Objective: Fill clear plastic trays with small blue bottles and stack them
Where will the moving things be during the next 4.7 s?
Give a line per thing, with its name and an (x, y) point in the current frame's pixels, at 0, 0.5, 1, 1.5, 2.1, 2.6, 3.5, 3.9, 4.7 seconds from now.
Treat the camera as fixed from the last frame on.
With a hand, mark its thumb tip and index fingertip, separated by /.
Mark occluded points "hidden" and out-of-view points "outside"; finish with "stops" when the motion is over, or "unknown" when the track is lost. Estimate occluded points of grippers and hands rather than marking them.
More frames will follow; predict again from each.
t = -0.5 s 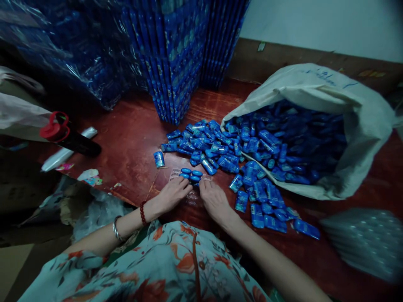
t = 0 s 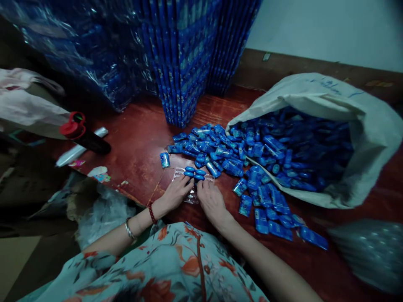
small blue bottle: (165, 159) (162, 159) (157, 170) (183, 185) stops
small blue bottle: hidden hidden (223, 175) (196, 187) stops
small blue bottle: hidden hidden hidden hidden hidden (171, 162) (184, 194) stops
small blue bottle: hidden hidden hidden hidden hidden (217, 172) (192, 196) stops
left hand: (189, 187)/(195, 182) (167, 164)/(163, 155) (161, 170)/(156, 165) (180, 191)/(187, 189) (173, 169)/(177, 161) (169, 165)/(173, 160) (183, 200)/(188, 201) (178, 177)/(183, 174) (161, 195)/(161, 190)
right hand: (202, 188)/(199, 185) (212, 184)/(209, 175) (223, 182)/(224, 174) (201, 194)/(195, 188) (206, 176)/(199, 167) (220, 176)/(220, 168) (195, 198)/(190, 194) (206, 178)/(202, 174) (211, 208)/(211, 201)

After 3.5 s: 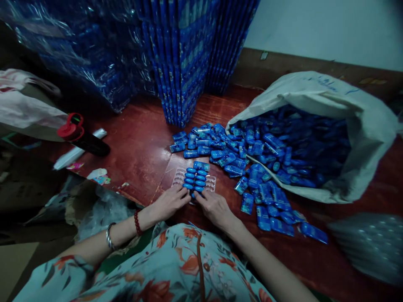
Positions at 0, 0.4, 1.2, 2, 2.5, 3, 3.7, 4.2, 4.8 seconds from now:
small blue bottle: hidden hidden (165, 193) (174, 197) (185, 199) stops
small blue bottle: hidden hidden (209, 206) (203, 205) (197, 202) stops
small blue bottle: hidden hidden hidden hidden hidden hidden (181, 140) (174, 153) (171, 170)
left hand: (187, 199)/(191, 200) (181, 176)/(186, 173) (165, 195)/(164, 190) (171, 200)/(170, 196) (176, 209)/(187, 200) (186, 210)/(196, 203) (185, 144)/(182, 138) (176, 150)/(173, 146) (171, 171)/(173, 164)
right hand: (198, 197)/(193, 193) (209, 176)/(204, 172) (215, 207)/(215, 199) (208, 210)/(208, 204) (203, 207)/(197, 203) (196, 207)/(191, 201) (221, 181)/(222, 174) (217, 180)/(221, 172) (226, 183)/(225, 176)

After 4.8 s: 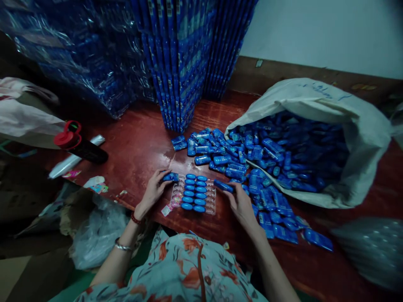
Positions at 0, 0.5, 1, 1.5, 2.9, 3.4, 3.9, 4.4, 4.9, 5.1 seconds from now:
small blue bottle: (171, 178) (176, 175) (181, 175) (183, 174) (176, 179) stops
small blue bottle: (223, 186) (212, 182) (212, 182) hidden (210, 184) stops
small blue bottle: hidden hidden hidden hidden (178, 146) (178, 150) (170, 186) (175, 185) stops
small blue bottle: hidden hidden hidden hidden (201, 160) (208, 158) (213, 193) (208, 190) stops
left hand: (171, 179)/(172, 171) (175, 179)/(180, 174) (175, 178)/(180, 176) (177, 180)/(184, 179) (176, 168)/(180, 158) (181, 151)/(180, 147) (165, 188)/(165, 185) (174, 190)/(180, 188) (173, 164)/(177, 160) (192, 152)/(191, 140)
right hand: (226, 190)/(225, 183) (221, 185)/(210, 179) (219, 182)/(209, 178) (213, 182)/(208, 182) (210, 173)/(204, 172) (213, 164)/(208, 155) (218, 197)/(214, 191) (211, 194)/(204, 190) (228, 185)/(218, 177) (224, 180)/(215, 173)

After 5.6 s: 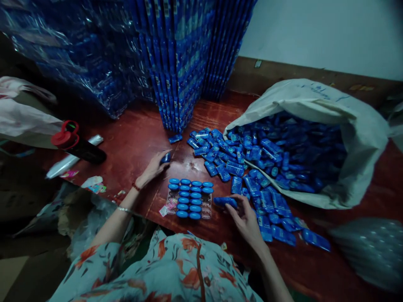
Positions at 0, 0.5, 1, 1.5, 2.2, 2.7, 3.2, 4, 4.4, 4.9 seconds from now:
small blue bottle: (166, 159) (163, 199) (171, 195) (175, 188) stops
small blue bottle: (225, 202) (206, 197) (205, 197) (208, 195) stops
small blue bottle: (176, 138) (176, 138) (176, 138) (176, 138) (176, 138) (166, 150) (167, 194) (171, 191) hidden hidden
small blue bottle: hidden hidden hidden hidden (195, 154) (227, 175) (207, 203) (205, 197) stops
left hand: (169, 163)/(170, 150) (162, 203)/(163, 196) (171, 201)/(175, 201) (172, 195)/(182, 187) (174, 147)/(177, 140) (167, 154)/(170, 147) (167, 195)/(165, 191) (170, 197)/(178, 190) (198, 168)/(198, 167) (211, 172)/(210, 162)
right hand: (226, 203)/(227, 195) (213, 202)/(203, 197) (211, 202)/(203, 193) (215, 199)/(205, 191) (198, 154)/(197, 145) (229, 179)/(230, 172) (220, 209)/(207, 202) (204, 200)/(201, 200) (223, 187)/(221, 178) (225, 184)/(225, 179)

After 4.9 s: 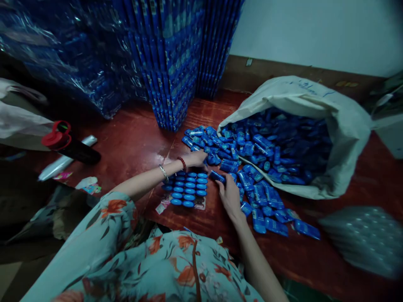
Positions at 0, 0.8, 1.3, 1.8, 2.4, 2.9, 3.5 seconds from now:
small blue bottle: (205, 161) (160, 196) (163, 199) (167, 192) stops
small blue bottle: (217, 176) (201, 199) (200, 197) (201, 189) stops
small blue bottle: hidden hidden hidden hidden (194, 143) (162, 160) (159, 201)
small blue bottle: hidden hidden hidden hidden (211, 159) (212, 197) (203, 197)
left hand: (206, 168)/(205, 160) (157, 200)/(159, 195) (161, 207)/(172, 199) (166, 196)/(172, 191) (194, 149)/(198, 148) (162, 161)/(160, 158) (158, 204)/(158, 199)
right hand: (219, 180)/(220, 175) (206, 199)/(199, 199) (205, 201)/(198, 197) (208, 194)/(205, 184) (212, 162)/(214, 160) (217, 201)/(213, 194) (208, 200)/(200, 196)

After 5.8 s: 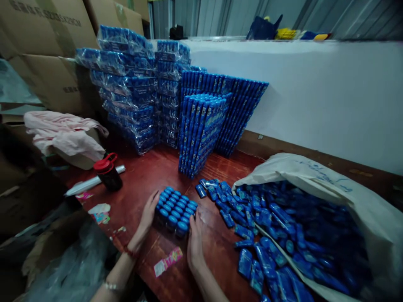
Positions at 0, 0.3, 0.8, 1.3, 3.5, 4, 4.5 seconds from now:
clear plastic tray: (175, 213) (167, 196) (165, 190) stops
left hand: (157, 195)/(160, 190) (147, 180)/(150, 177) (186, 214)/(185, 199) (219, 185)/(217, 177) (228, 199)/(229, 194) (220, 218)/(223, 205) (220, 272)/(219, 233)
right hand: (193, 219)/(196, 208) (185, 203)/(185, 194) (214, 183)/(217, 179) (211, 217)/(210, 208) outside outside outside

